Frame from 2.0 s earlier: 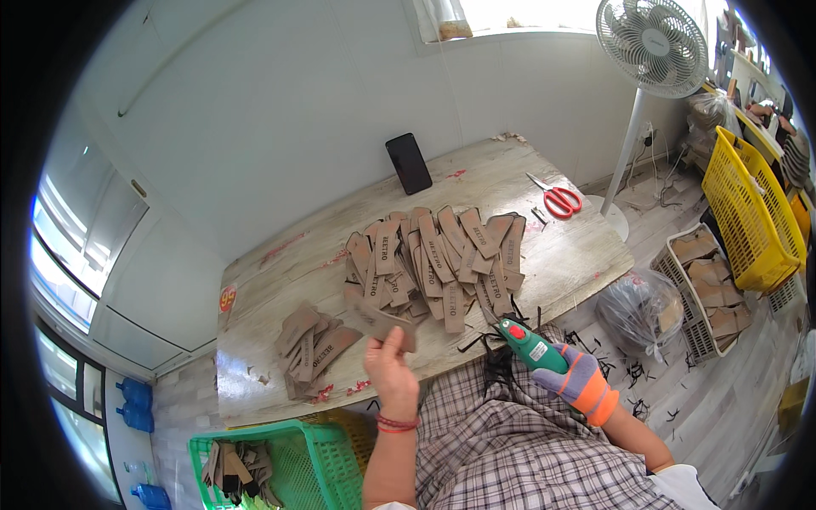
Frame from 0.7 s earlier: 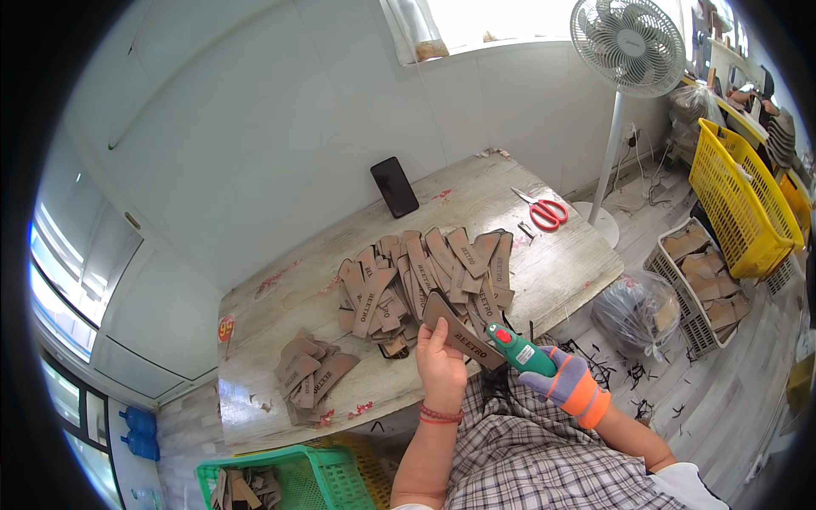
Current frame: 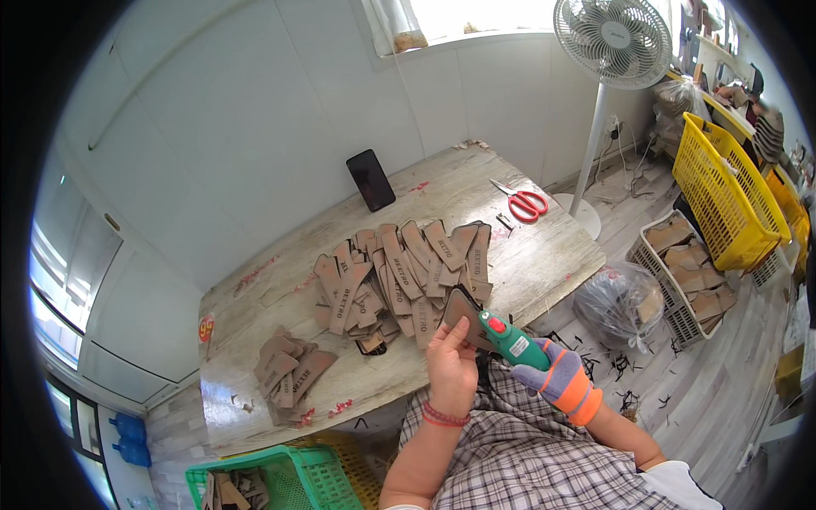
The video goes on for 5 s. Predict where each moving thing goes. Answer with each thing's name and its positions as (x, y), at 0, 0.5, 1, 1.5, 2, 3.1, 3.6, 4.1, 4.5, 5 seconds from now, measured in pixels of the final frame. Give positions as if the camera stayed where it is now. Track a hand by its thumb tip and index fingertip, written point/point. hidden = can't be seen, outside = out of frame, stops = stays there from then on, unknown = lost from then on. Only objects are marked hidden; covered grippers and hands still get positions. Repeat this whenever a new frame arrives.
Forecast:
green electric cutter: (515, 344) (519, 342) (518, 344) (517, 359) (516, 366) (508, 361) (507, 341) (520, 334) (524, 334) (523, 342)
brown printed fabric piece: (469, 323) (482, 347) (456, 346) (440, 340) (442, 348) (294, 373) stops
brown printed fabric piece: (348, 296) (348, 296) (348, 296) (348, 296) (348, 296) (354, 278) (450, 316) (476, 315) (483, 341) (455, 332)
left hand: (462, 322)/(459, 315) (469, 335)/(470, 330) (454, 332)/(455, 327) (440, 336)/(440, 337) (440, 349)/(438, 345) (355, 283)/(345, 277) (432, 304)/(431, 302) (466, 314)/(466, 315) (471, 328)/(474, 325) (448, 324)/(451, 320)
right hand: (512, 371)/(522, 348) (520, 371)/(526, 347) (520, 376)/(527, 349) (523, 390)/(527, 360) (524, 396)/(525, 363) (512, 390)/(517, 365) (507, 368)/(515, 348) (519, 363)/(525, 343) (527, 364)/(532, 341) (525, 373)/(530, 350)

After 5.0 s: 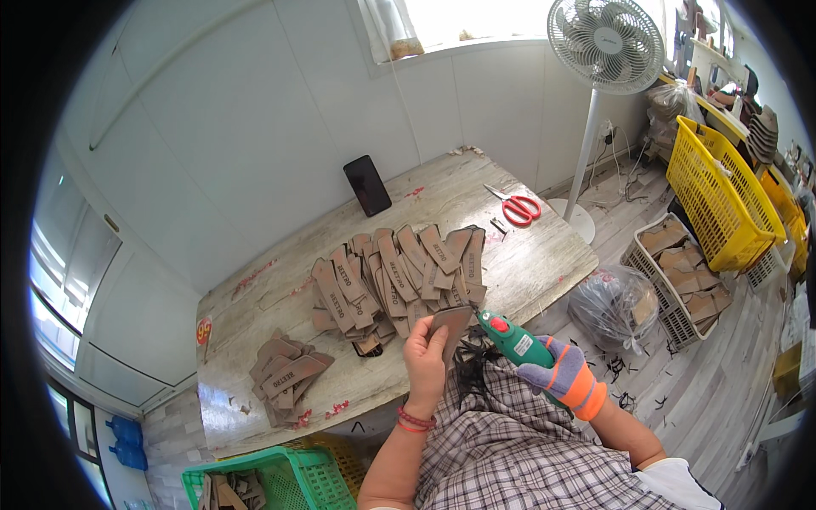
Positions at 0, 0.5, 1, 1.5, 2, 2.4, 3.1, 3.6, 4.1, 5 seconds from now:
green electric cutter: (516, 342) (511, 356) (509, 362) (513, 352) (504, 357) (492, 343) (512, 335) (518, 335) (517, 342) (510, 359)
brown printed fabric piece: (450, 331) (436, 336) (440, 348) (311, 350) (288, 367) stops
brown printed fabric piece: (331, 295) (331, 295) (331, 295) (331, 295) (332, 283) (409, 326) (471, 319) (477, 346) (447, 333) (438, 343)
left hand: (443, 325)/(446, 321) (432, 331)/(431, 330) (444, 347)/(441, 344) (312, 340)/(314, 342) (334, 281)/(322, 282) (390, 307)/(391, 306) (456, 313)/(451, 312) (461, 329)/(462, 323) (438, 324)/(441, 318) (431, 335)/(430, 333)
right hand: (519, 371)/(524, 349) (517, 386)/(521, 359) (516, 391)/(520, 362) (520, 380)/(521, 359) (512, 383)/(516, 365) (493, 372)/(501, 351) (510, 363)/(518, 344) (518, 363)/(524, 343) (518, 369)/(522, 349) (519, 388)/(520, 359)

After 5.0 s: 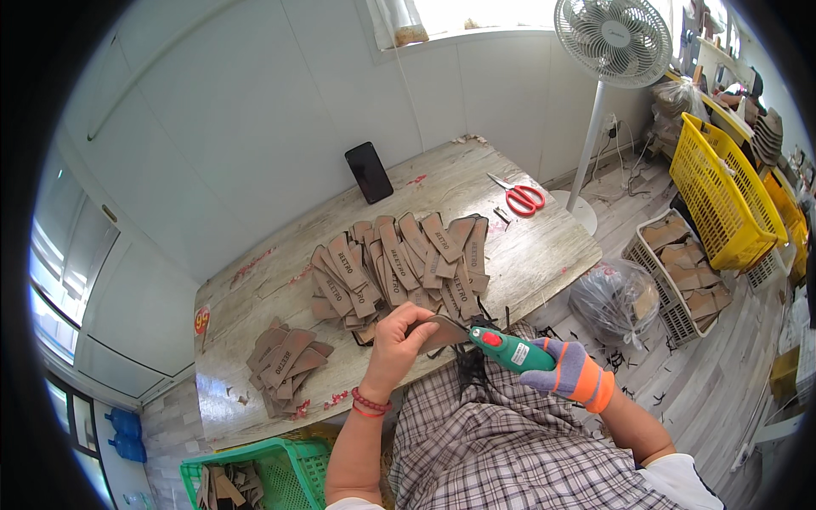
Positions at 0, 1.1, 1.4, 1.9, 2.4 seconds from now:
brown printed fabric piece: (440, 333) (441, 333) (450, 339) (299, 345) (282, 363)
left hand: (433, 325)/(432, 323) (435, 326)/(432, 326) (444, 333)/(440, 332) (297, 330)/(296, 330) (352, 253)/(331, 248)

